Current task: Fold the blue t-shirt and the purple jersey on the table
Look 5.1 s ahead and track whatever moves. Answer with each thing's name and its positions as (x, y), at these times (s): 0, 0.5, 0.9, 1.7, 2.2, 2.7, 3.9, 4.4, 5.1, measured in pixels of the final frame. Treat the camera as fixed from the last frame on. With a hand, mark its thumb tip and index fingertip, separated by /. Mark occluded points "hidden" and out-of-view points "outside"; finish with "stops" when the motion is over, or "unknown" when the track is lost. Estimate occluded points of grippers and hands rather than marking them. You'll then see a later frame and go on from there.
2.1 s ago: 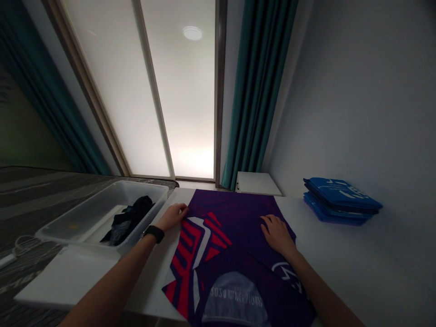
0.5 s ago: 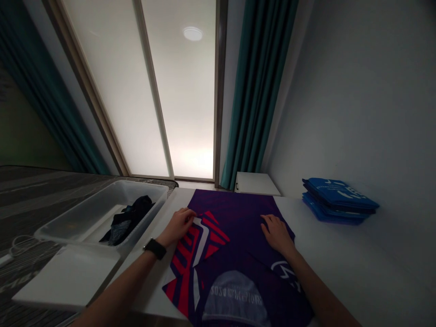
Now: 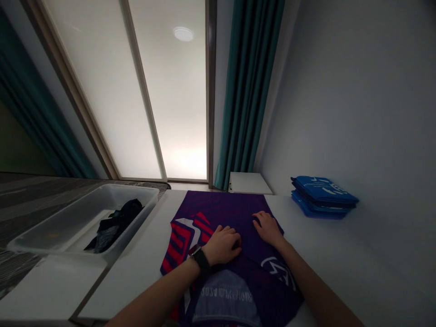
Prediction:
purple jersey: (227, 250) (228, 252) (226, 251) (223, 249) (217, 247) (213, 246) (213, 240) stops
left hand: (240, 250)/(238, 247) (241, 245)/(237, 247) (228, 235)/(228, 238) (216, 232)/(217, 220) (212, 227)/(213, 219) (250, 218)/(255, 217) (243, 213)/(246, 212) stops
right hand: (255, 220)/(253, 217) (255, 218)/(255, 219) (253, 217)/(253, 218) (254, 221)/(252, 217) (268, 212)/(262, 211) (269, 222)/(266, 224) (268, 225)/(267, 226) (271, 226)/(268, 225) (275, 226)/(269, 226)

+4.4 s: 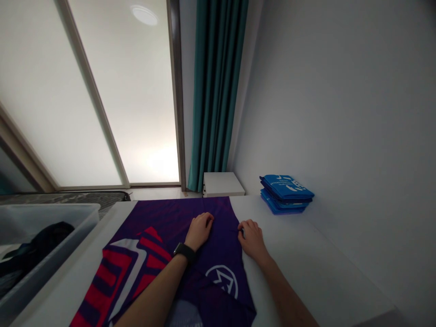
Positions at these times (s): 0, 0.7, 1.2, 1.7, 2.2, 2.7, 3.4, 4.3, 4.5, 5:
purple jersey: (176, 263) (175, 263) (175, 263) (176, 263) (176, 263) (176, 263) (177, 263) (176, 269) (177, 270) (177, 273)
left hand: (210, 221)/(213, 222) (209, 220)/(214, 220) (209, 220)/(213, 221) (208, 220)/(212, 220) (207, 219)/(211, 220) (209, 220)/(212, 221) (243, 265)/(242, 244) (226, 287)/(223, 288) (195, 259)/(196, 261) (187, 263)/(188, 268)
right hand: (242, 232)/(239, 231) (246, 231)/(240, 232) (242, 230)/(241, 233) (239, 233)/(239, 231) (241, 230)/(241, 233) (240, 230)/(241, 232) (241, 230)/(241, 231) (244, 236)/(240, 232) (249, 251)/(245, 252) (257, 312)/(244, 295)

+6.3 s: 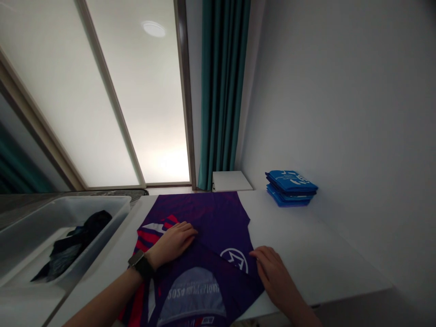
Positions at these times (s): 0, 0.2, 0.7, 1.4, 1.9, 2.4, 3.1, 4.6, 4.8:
left hand: (193, 236)/(198, 236) (182, 240)/(191, 233) (172, 263)/(185, 248) (172, 264)/(184, 249) (171, 264)/(183, 249) (199, 239)/(203, 239) (201, 238)/(204, 241) stops
right hand: (260, 262)/(249, 257) (238, 253)/(226, 242) (216, 225)/(210, 220) (224, 212)/(224, 213) (232, 214)/(231, 214) (250, 215)/(247, 217) (246, 219)/(247, 222) (227, 213)/(228, 214) (227, 213)/(228, 215)

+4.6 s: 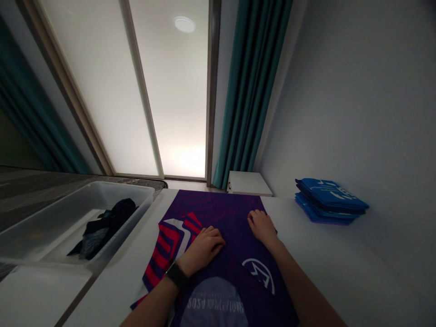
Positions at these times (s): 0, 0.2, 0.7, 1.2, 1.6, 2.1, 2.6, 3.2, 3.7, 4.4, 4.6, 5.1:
left hand: (222, 244)/(225, 248) (221, 245)/(225, 249) (221, 245)/(225, 248) (223, 247)/(226, 250) (223, 247)/(226, 250) (223, 244)/(227, 246) (269, 250)/(270, 231) (269, 250)/(268, 232) (270, 252)/(268, 231) (273, 257)/(270, 233) (268, 249)/(269, 231) (265, 247)/(267, 231)
right hand: (249, 218)/(250, 220) (250, 219)/(250, 221) (251, 218)/(250, 218) (248, 247)/(247, 229) (253, 246)/(254, 228) (267, 237)/(264, 225) (279, 245)/(270, 233) (269, 253)/(268, 234) (273, 260)/(271, 239) (284, 288)/(274, 258) (286, 284)/(276, 262) (267, 259)/(264, 240)

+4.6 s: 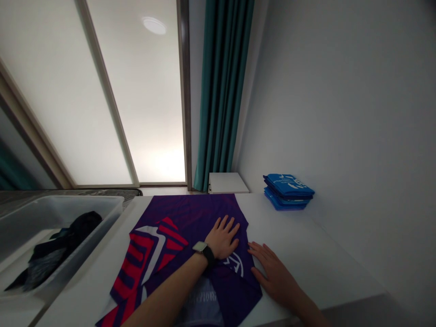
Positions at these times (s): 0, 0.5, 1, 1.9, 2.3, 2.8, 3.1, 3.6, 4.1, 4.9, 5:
left hand: (239, 241)/(240, 225) (237, 239)/(239, 225) (236, 237)/(237, 222) (220, 241)/(219, 225) (220, 241)/(219, 225) (169, 230)/(171, 216) (160, 229)/(161, 216) (173, 224)/(171, 213) (174, 227)/(173, 215) (173, 235)/(173, 222) (173, 236)/(172, 223)
right hand: (253, 267)/(246, 251) (238, 249)/(237, 234) (235, 252)/(237, 234) (226, 240)/(226, 225) (222, 240)/(224, 225) (222, 241)/(224, 225) (220, 232)/(222, 221) (210, 222)/(217, 210) (208, 224)/(216, 213) (210, 233)/(217, 218) (210, 233)/(218, 219)

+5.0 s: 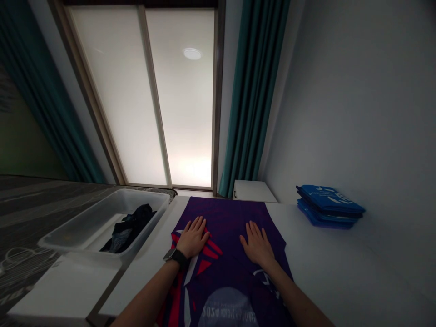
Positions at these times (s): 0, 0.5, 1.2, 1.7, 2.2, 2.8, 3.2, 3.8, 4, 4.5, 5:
purple jersey: (228, 261) (228, 261) (228, 261) (228, 261) (225, 249) (224, 246) (225, 242) (226, 248) stops
right hand: (241, 236)/(248, 224) (243, 241)/(249, 228) (242, 236)/(248, 224) (239, 226)/(240, 216) (231, 225)/(229, 217) (231, 224)/(228, 217) (231, 225)/(229, 217) (232, 225)/(229, 217) (232, 225)/(228, 217) (251, 208)/(249, 207) (263, 201)/(264, 201)

